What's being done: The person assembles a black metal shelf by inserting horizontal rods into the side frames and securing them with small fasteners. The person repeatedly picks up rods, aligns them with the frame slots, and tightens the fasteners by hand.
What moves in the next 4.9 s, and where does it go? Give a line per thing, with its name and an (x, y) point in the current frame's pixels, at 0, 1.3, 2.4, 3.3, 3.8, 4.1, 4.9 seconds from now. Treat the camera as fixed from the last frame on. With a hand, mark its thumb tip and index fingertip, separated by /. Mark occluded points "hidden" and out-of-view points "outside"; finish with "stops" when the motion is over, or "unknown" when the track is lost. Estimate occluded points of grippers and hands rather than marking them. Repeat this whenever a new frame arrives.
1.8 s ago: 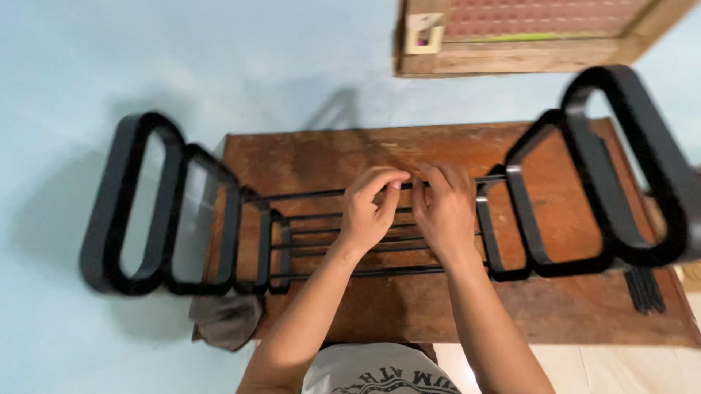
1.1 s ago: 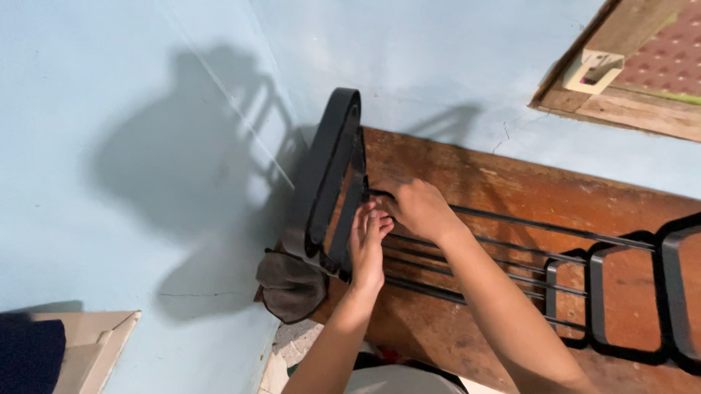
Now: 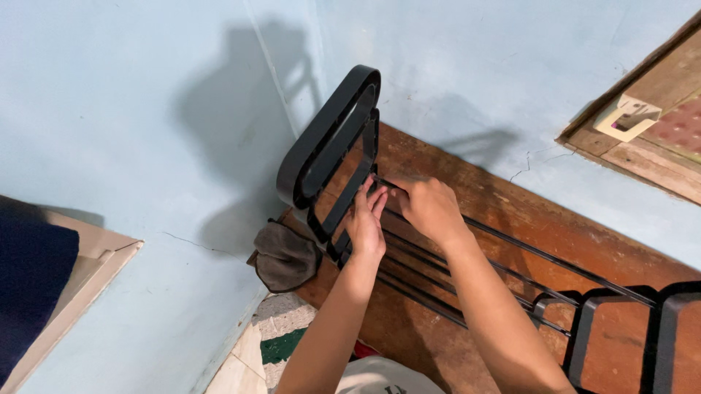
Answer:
black shelf frame with rods: (476, 257) (477, 263) (463, 264) (462, 264) (461, 263) (467, 262) (467, 255)
left hand: (361, 188)/(365, 175) (379, 230)/(388, 223) (337, 248)/(323, 238) (344, 246)/(336, 238) (345, 247)/(333, 238) (340, 262)/(333, 261) (365, 250)/(368, 264)
right hand: (399, 193)/(390, 180) (418, 219)/(414, 203) (353, 254)/(354, 242) (351, 251)/(349, 240) (353, 254)/(356, 242) (382, 226)/(383, 220) (365, 228)/(368, 219)

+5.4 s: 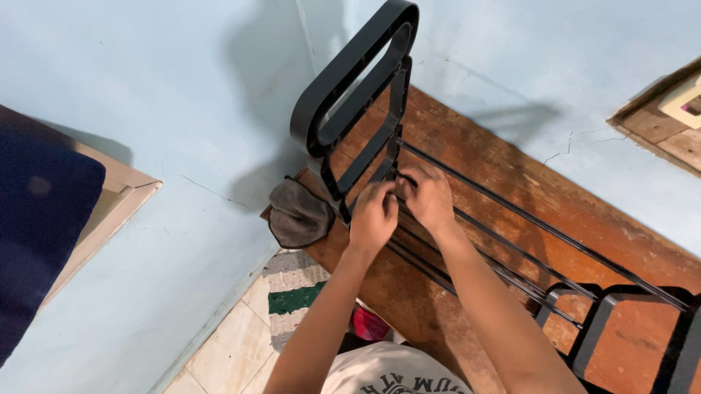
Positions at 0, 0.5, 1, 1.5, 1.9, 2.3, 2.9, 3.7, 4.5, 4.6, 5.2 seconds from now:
black shelf frame with rods: (487, 241) (485, 244) (483, 241) (484, 242) (484, 240) (485, 249) (474, 260) (477, 260) stops
left hand: (392, 196)/(392, 185) (385, 190)/(379, 166) (385, 191)/(378, 168) (386, 191)/(379, 169) (387, 191)/(381, 168) (371, 236)/(380, 230) (352, 234)/(345, 219) (354, 230)/(350, 218) (340, 256)/(343, 251) (362, 273)/(368, 272) (533, 328)/(547, 331)
right hand: (404, 181)/(403, 171) (409, 190)/(404, 179) (409, 190)/(405, 179) (409, 188)/(402, 175) (406, 185)/(405, 178) (403, 205)/(403, 194) (365, 245)/(368, 230) (367, 242)/(366, 225) (381, 249)/(390, 237) (405, 258)/(411, 249) (543, 384)/(547, 382)

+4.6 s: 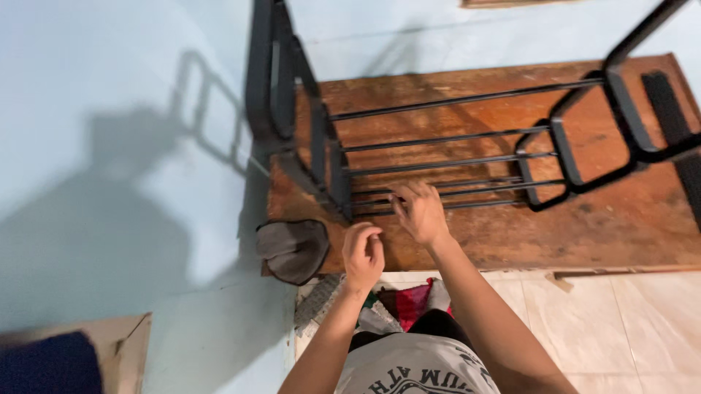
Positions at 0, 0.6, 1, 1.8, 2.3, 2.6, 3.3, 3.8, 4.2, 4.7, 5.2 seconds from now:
black shelf frame with rods: (447, 153) (447, 153) (444, 158) (435, 149) (438, 155) (439, 155) (437, 149) (437, 149) (434, 145) (435, 147) (430, 142)
left hand: (373, 234)/(376, 229) (515, 166)/(525, 159) (540, 159)/(536, 156) (548, 163)/(540, 159) (548, 160)/(539, 163) (546, 161)/(532, 167) (503, 152)/(508, 147) (361, 214)/(367, 206) (331, 217)/(306, 205) (335, 204)/(321, 194) (334, 202)/(327, 206)
right hand: (393, 198)/(392, 188) (554, 197)/(555, 193) (555, 198)/(575, 186) (554, 196)/(567, 182) (554, 195)/(567, 179) (555, 200)/(566, 177) (521, 193)/(531, 188) (391, 194)/(390, 185) (343, 203)/(341, 194) (341, 201)/(333, 195) (341, 198)/(332, 193)

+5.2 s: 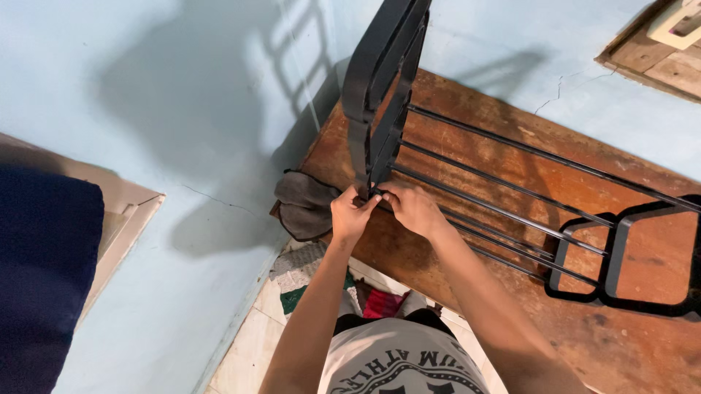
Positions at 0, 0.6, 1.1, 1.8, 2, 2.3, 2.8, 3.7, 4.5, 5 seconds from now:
left hand: (377, 196)/(369, 196) (374, 197)/(364, 184) (373, 197)/(364, 181) (382, 203)/(386, 198) (403, 192)/(409, 183) (394, 158)/(383, 137) (389, 151)/(376, 136) (399, 118)/(388, 102) (495, 248)/(501, 243) (590, 341)/(598, 342)
right hand: (388, 196)/(380, 187) (387, 194)/(391, 194) (389, 196)/(391, 194) (429, 166)/(428, 154) (424, 156)/(423, 140) (420, 150)/(418, 145) (416, 152)/(414, 150) (426, 124)/(424, 112) (520, 251)/(522, 237) (637, 376)/(633, 365)

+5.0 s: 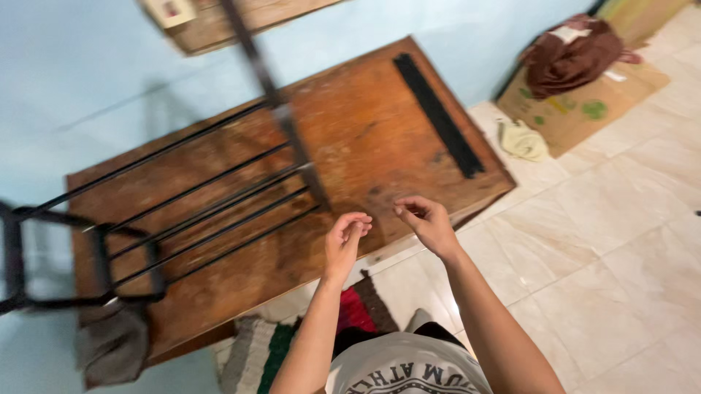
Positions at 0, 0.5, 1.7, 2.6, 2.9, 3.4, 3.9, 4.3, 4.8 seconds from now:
black metal rod: hidden hidden (427, 99) (337, 286) (246, 304) (205, 288) (192, 230) (183, 223) (183, 219)
left hand: (359, 223)/(365, 217) (432, 162)/(435, 160) (445, 179)/(446, 171) (388, 325)/(379, 309) (316, 328)/(311, 316) (261, 276)/(256, 272) (237, 227)/(233, 224) (208, 214)/(216, 211) (252, 192)/(252, 170)
right hand: (400, 211)/(397, 206) (465, 153)/(464, 141) (465, 191)/(456, 180) (380, 313)/(369, 295) (344, 350)/(331, 322) (300, 314)/(292, 313) (283, 237)/(284, 208) (266, 188)/(260, 191) (271, 167)/(272, 181)

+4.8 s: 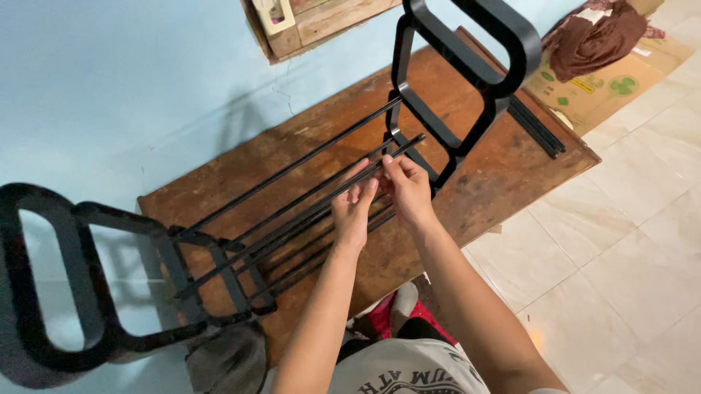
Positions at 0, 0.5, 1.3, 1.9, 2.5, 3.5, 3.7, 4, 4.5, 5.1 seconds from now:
black metal rod: (303, 216) (299, 208) (301, 202) (299, 200) (296, 190) (298, 199) (301, 190) (307, 188) (324, 195) (324, 186)
black shelf frame with rods: (318, 208) (318, 208) (318, 208) (314, 194) (313, 197) (313, 192) (321, 192) stops
left hand: (374, 183)/(366, 162) (378, 165)/(375, 153) (389, 151)/(388, 139) (408, 134)/(406, 124) (413, 129)/(409, 126) (400, 133)/(410, 138) (415, 155)/(424, 159) (415, 124)/(421, 122) (404, 122)/(394, 131) (411, 121)/(403, 143)
right hand: (389, 157)/(388, 172) (410, 139)/(400, 139) (415, 135)/(402, 135) (435, 153)/(456, 126) (433, 144)/(442, 127) (433, 142)/(442, 125) (452, 148)/(475, 141) (423, 171)/(423, 166) (422, 146)/(416, 139) (423, 118)/(408, 128)

